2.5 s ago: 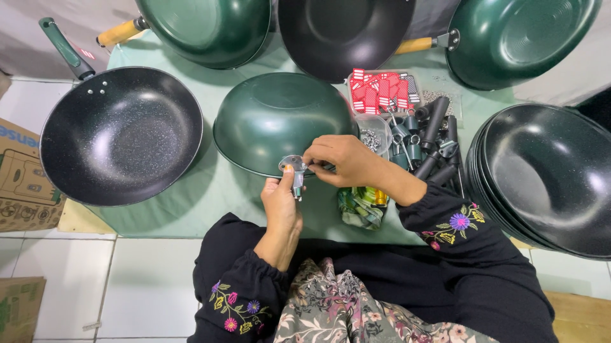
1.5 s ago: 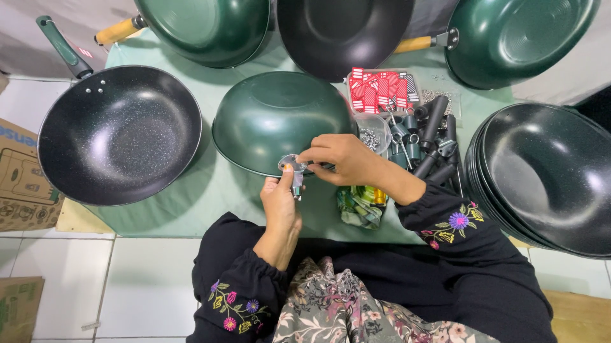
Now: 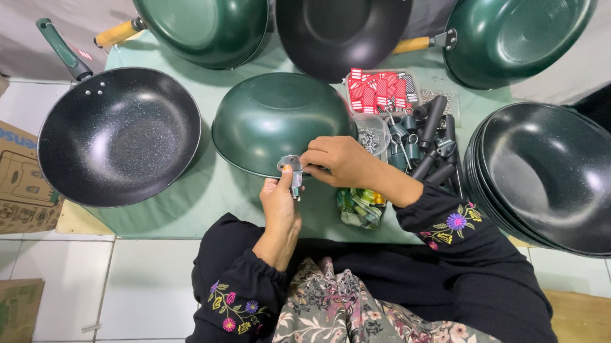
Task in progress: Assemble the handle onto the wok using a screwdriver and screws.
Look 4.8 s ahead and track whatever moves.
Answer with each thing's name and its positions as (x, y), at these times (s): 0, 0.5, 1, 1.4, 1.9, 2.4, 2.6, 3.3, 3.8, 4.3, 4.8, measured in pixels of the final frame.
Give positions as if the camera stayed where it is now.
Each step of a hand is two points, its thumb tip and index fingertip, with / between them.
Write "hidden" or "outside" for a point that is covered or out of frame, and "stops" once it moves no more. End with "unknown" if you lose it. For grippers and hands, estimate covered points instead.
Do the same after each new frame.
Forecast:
right hand: (304, 166)/(307, 167) (307, 164)/(303, 165) (305, 165)/(307, 167) (304, 166)/(309, 166) (303, 164)/(308, 167) (303, 166)/(309, 165) (303, 168)/(308, 167) (301, 167)/(308, 164) (299, 167)/(308, 163) (300, 167)/(304, 163) (296, 177)/(304, 169)

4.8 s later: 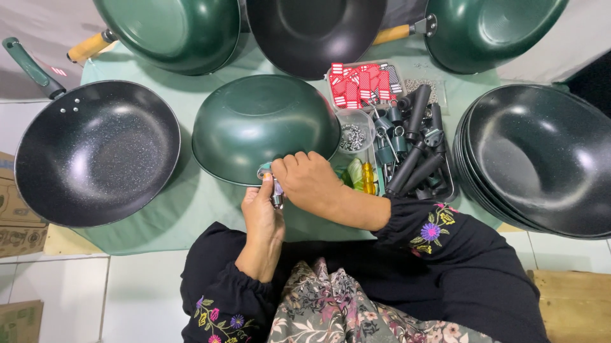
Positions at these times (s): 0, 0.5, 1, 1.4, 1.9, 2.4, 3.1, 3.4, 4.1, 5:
right hand: (280, 181)/(286, 173) (279, 173)/(286, 171) (285, 174)/(287, 173) (348, 93)/(347, 94) (348, 134)/(352, 130) (363, 112)/(356, 114) (286, 217)/(300, 211) (284, 180)/(281, 180) (280, 194)/(269, 191) (275, 190)/(261, 179)

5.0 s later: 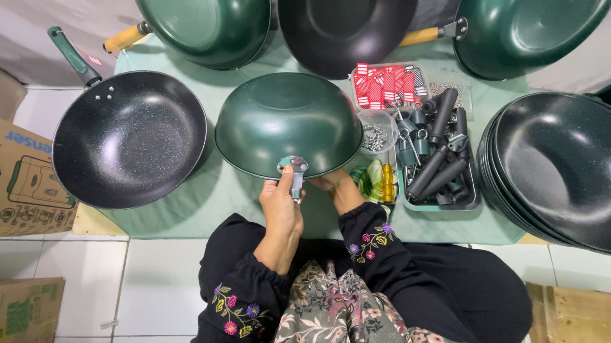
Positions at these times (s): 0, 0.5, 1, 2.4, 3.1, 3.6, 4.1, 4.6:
small silver nut: hidden hidden hidden hidden (372, 92) (292, 167) stops
right hand: (291, 188)/(278, 176) (301, 177)/(290, 161) (294, 180)/(298, 179) (369, 128)/(371, 131) (374, 97)/(373, 88) (292, 162)/(289, 165) (289, 167)/(293, 168) (293, 165)/(294, 170)

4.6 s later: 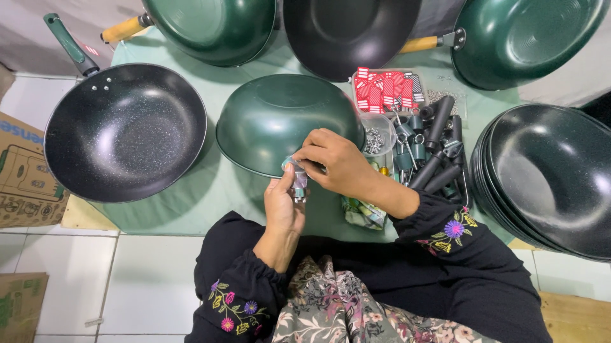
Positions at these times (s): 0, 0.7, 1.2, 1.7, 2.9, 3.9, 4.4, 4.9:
small silver nut: (294, 158) (301, 157) hidden hidden (310, 168) (296, 160) hidden hidden
right hand: (298, 157)/(299, 161) (303, 163)/(306, 155) (306, 169)/(304, 174) (303, 161)/(308, 163) (316, 172)/(317, 173) (297, 160)/(300, 161) stops

